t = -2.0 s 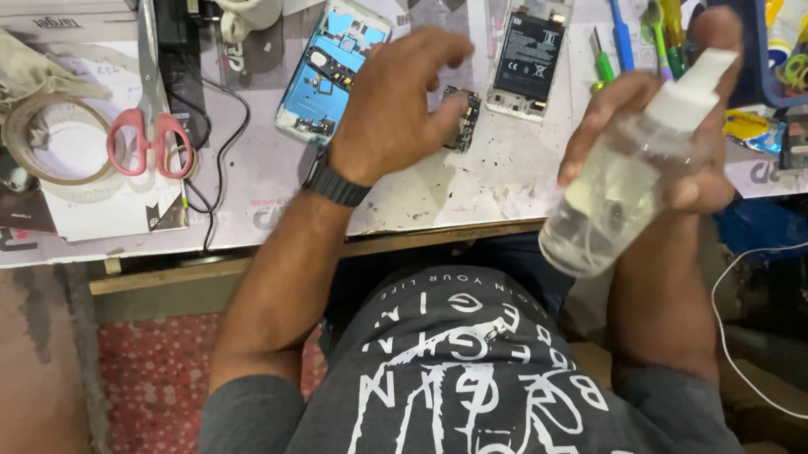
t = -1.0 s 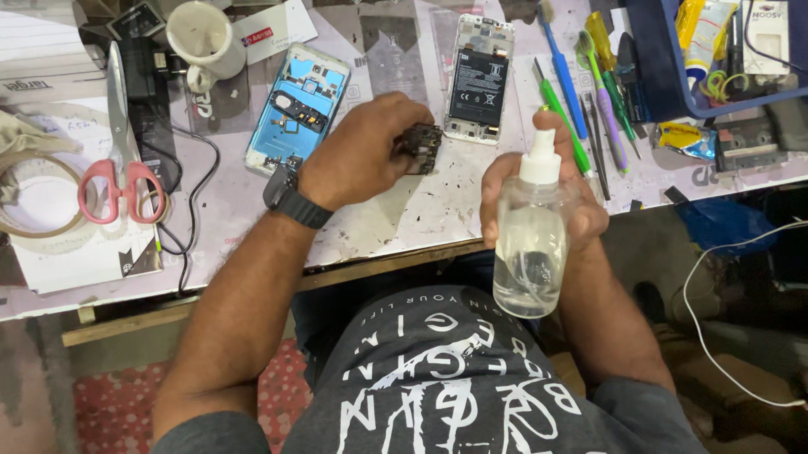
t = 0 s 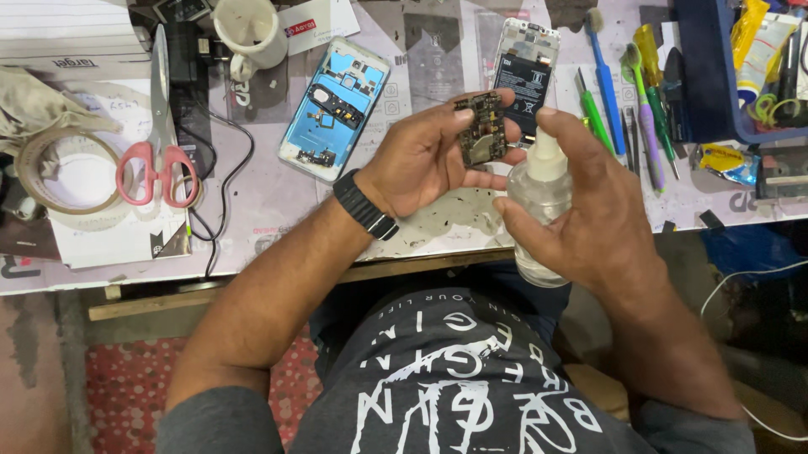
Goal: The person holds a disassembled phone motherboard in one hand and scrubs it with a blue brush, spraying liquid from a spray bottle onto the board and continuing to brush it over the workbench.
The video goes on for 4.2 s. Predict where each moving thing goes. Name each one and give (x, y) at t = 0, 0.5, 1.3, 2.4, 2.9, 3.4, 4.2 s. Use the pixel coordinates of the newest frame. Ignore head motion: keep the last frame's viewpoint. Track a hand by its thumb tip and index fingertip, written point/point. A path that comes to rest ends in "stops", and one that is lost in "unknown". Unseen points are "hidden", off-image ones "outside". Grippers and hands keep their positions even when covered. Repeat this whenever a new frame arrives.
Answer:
phone motherboard: (481, 129) (501, 142) (486, 144) (466, 144) (467, 146) (473, 137) (463, 159)
clear spray bottle: (543, 208) (565, 208) (560, 201) (552, 232) hidden hidden (572, 31)
left hand: (462, 110)/(509, 97) (471, 102)/(527, 99) (455, 97)/(517, 114) (432, 103)/(493, 126) (437, 94)/(497, 119) (448, 98)/(500, 114) (447, 105)/(494, 144)
right hand: (504, 205)/(550, 112) (529, 197)/(570, 117) (526, 188)/(573, 107) (515, 221)/(559, 153) unknown

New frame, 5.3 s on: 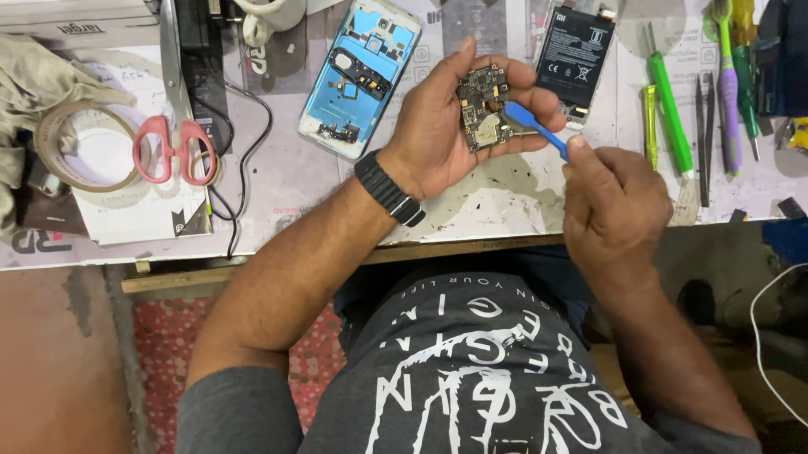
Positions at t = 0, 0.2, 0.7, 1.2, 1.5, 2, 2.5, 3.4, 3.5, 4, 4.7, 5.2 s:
phone motherboard: (484, 108) (488, 112) (485, 114) (486, 114) (486, 115) (492, 126) (505, 125) (510, 126) (511, 123) (507, 130) (501, 139) (502, 137)
blue toothbrush: (558, 143) (557, 144) (554, 168) (562, 160) (550, 171) (539, 158) (558, 142) (575, 123) (596, 107) (568, 123) (593, 114) (562, 204)
left hand: (462, 39)/(529, 76) (468, 42)/(539, 80) (469, 43)/(540, 82) (469, 44)/(539, 83) (469, 42)/(539, 82) (468, 22)/(550, 108) (470, 25)/(559, 114) (530, 156)/(561, 115) (528, 158)/(560, 117) (525, 156)/(561, 118) (470, 24)/(573, 111) (485, 24)/(564, 122)
right hand: (564, 173)/(564, 147) (566, 167)/(566, 145) (569, 186)/(568, 163) (574, 179)/(575, 162) (570, 184)/(572, 166) (578, 159)/(558, 146) (590, 143)/(573, 130) (601, 132)/(601, 107) (602, 131)/(601, 107) (586, 137)/(582, 116) (618, 129)/(618, 111) (567, 207)/(572, 180)

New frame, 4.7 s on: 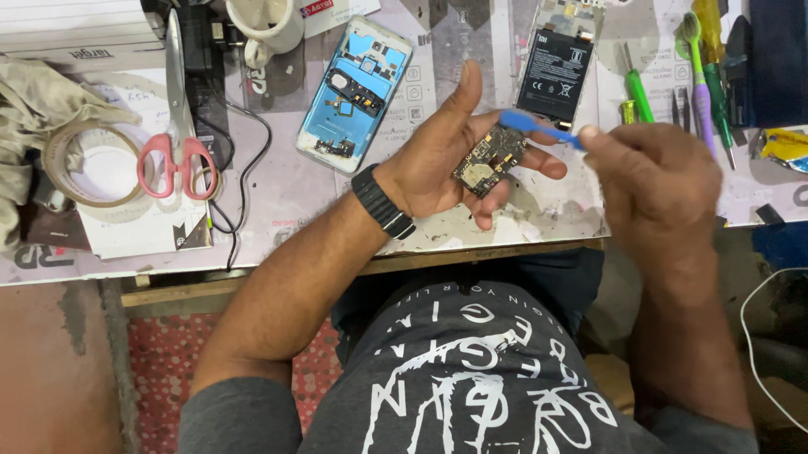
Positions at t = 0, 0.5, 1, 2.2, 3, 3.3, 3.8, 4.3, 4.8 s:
blue toothbrush: (571, 139) (547, 220) (462, 256) (567, 163) (576, 164) (560, 169) (532, 181) (534, 181) (545, 176)
left hand: (460, 59)/(554, 134) (472, 59)/(546, 144) (489, 69)/(527, 156) (485, 75)/(544, 153) (481, 70)/(549, 148) (485, 73)/(548, 152) (481, 72)/(538, 150) (480, 62)/(537, 145) (481, 60)/(537, 137)
right hand: (595, 151)/(593, 136) (552, 221)/(555, 198) (499, 254)/(490, 238) (580, 190)/(580, 163) (587, 180)/(592, 165) (586, 181)/(589, 166) (550, 192)/(551, 176) (554, 186)/(561, 175) (556, 191)/(561, 178)

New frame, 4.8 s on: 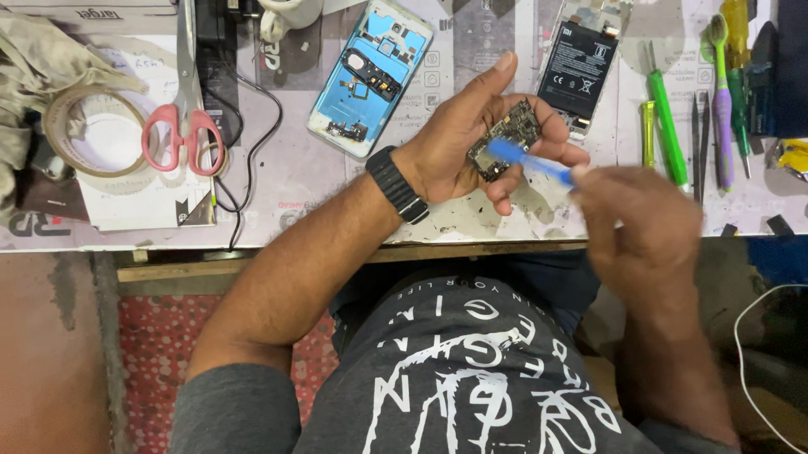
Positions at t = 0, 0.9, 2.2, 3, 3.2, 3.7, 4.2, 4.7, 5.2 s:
blue toothbrush: (563, 175) (570, 156) (553, 166) (574, 172) (560, 188) (612, 168) (597, 172) (641, 158) (602, 168)
left hand: (506, 48)/(557, 134) (505, 49)/(567, 135) (479, 29)/(570, 124) (490, 37)/(558, 136) (496, 41)/(561, 137) (521, 62)/(568, 134) (508, 51)/(571, 137) (526, 75)/(576, 135) (530, 94)/(578, 125)
right hand: (573, 192)/(580, 179) (589, 171)/(602, 153) (568, 183)/(566, 167) (589, 185)/(592, 170) (591, 192)/(589, 180) (620, 182)/(629, 165) (612, 185)/(620, 169) (631, 172)/(658, 145) (613, 184)/(625, 165)

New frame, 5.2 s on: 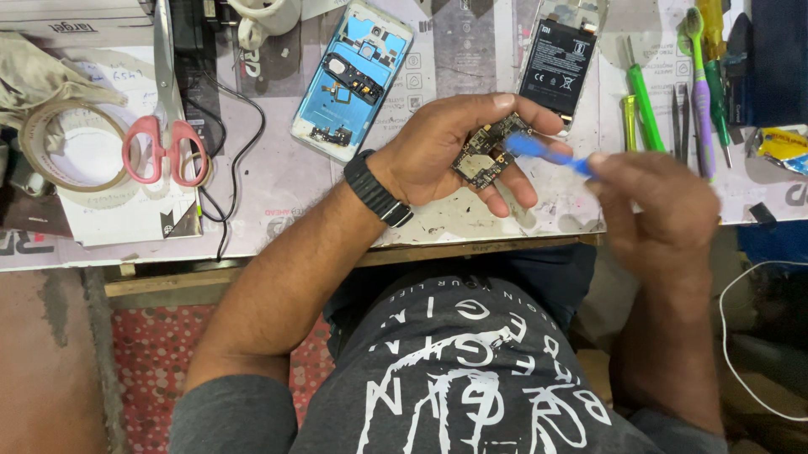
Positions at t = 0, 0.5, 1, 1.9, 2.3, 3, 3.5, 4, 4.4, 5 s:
phone motherboard: (491, 151) (490, 150) (488, 147) (487, 149) (485, 137) (485, 136) (483, 131) (478, 126) (479, 129) (483, 132)
blue toothbrush: (578, 165) (612, 156) (574, 147) (561, 161) (568, 153) (566, 150) (574, 153) (563, 138) (560, 133) (562, 125)
left hand: (503, 95)/(553, 124) (499, 80)/(552, 127) (473, 44)/(549, 129) (476, 53)/(543, 136) (467, 42)/(544, 123) (467, 43)/(542, 122) (458, 36)/(538, 108) (455, 31)/(536, 103) (458, 33)/(537, 108) (460, 35)/(541, 112)
right hand: (591, 180)/(600, 161) (606, 171)/(616, 157) (577, 165)/(583, 148) (573, 175)/(579, 162) (576, 169)/(588, 152) (573, 164)/(584, 149) (577, 167)/(591, 150) (570, 156)/(582, 139) (569, 153)/(580, 136) (567, 144)/(578, 126)

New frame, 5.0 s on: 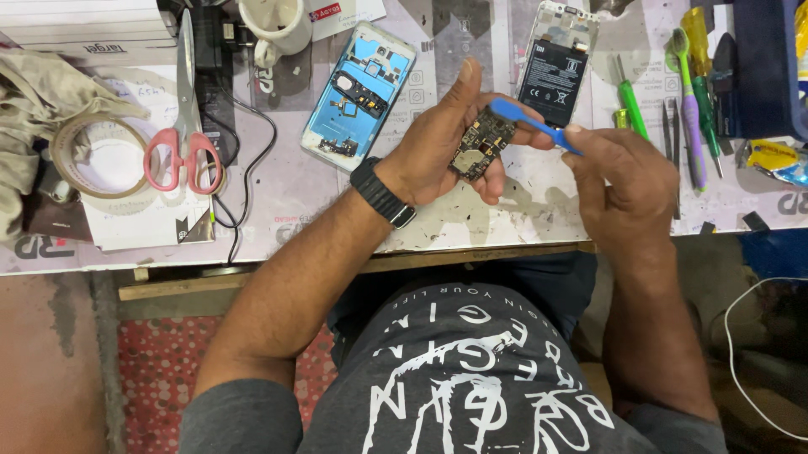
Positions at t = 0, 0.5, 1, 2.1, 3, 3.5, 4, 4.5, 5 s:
blue toothbrush: (558, 136) (546, 142) (559, 166) (530, 158) (530, 171) (532, 175) (538, 180) (532, 185) (529, 186)
left hand: (460, 54)/(538, 125) (461, 60)/(539, 130) (457, 51)/(538, 126) (454, 53)/(538, 130) (452, 51)/(535, 125) (453, 51)/(530, 126) (474, 59)/(531, 129) (484, 64)/(530, 129) (484, 63)/(526, 134)
right hand: (563, 154)/(572, 137) (562, 157)/(567, 139) (573, 174)/(578, 157) (552, 165)/(552, 146) (550, 178)/(548, 164) (552, 183)/(551, 169) (553, 191)/(550, 177) (555, 191)/(548, 177) (558, 186)/(551, 177)

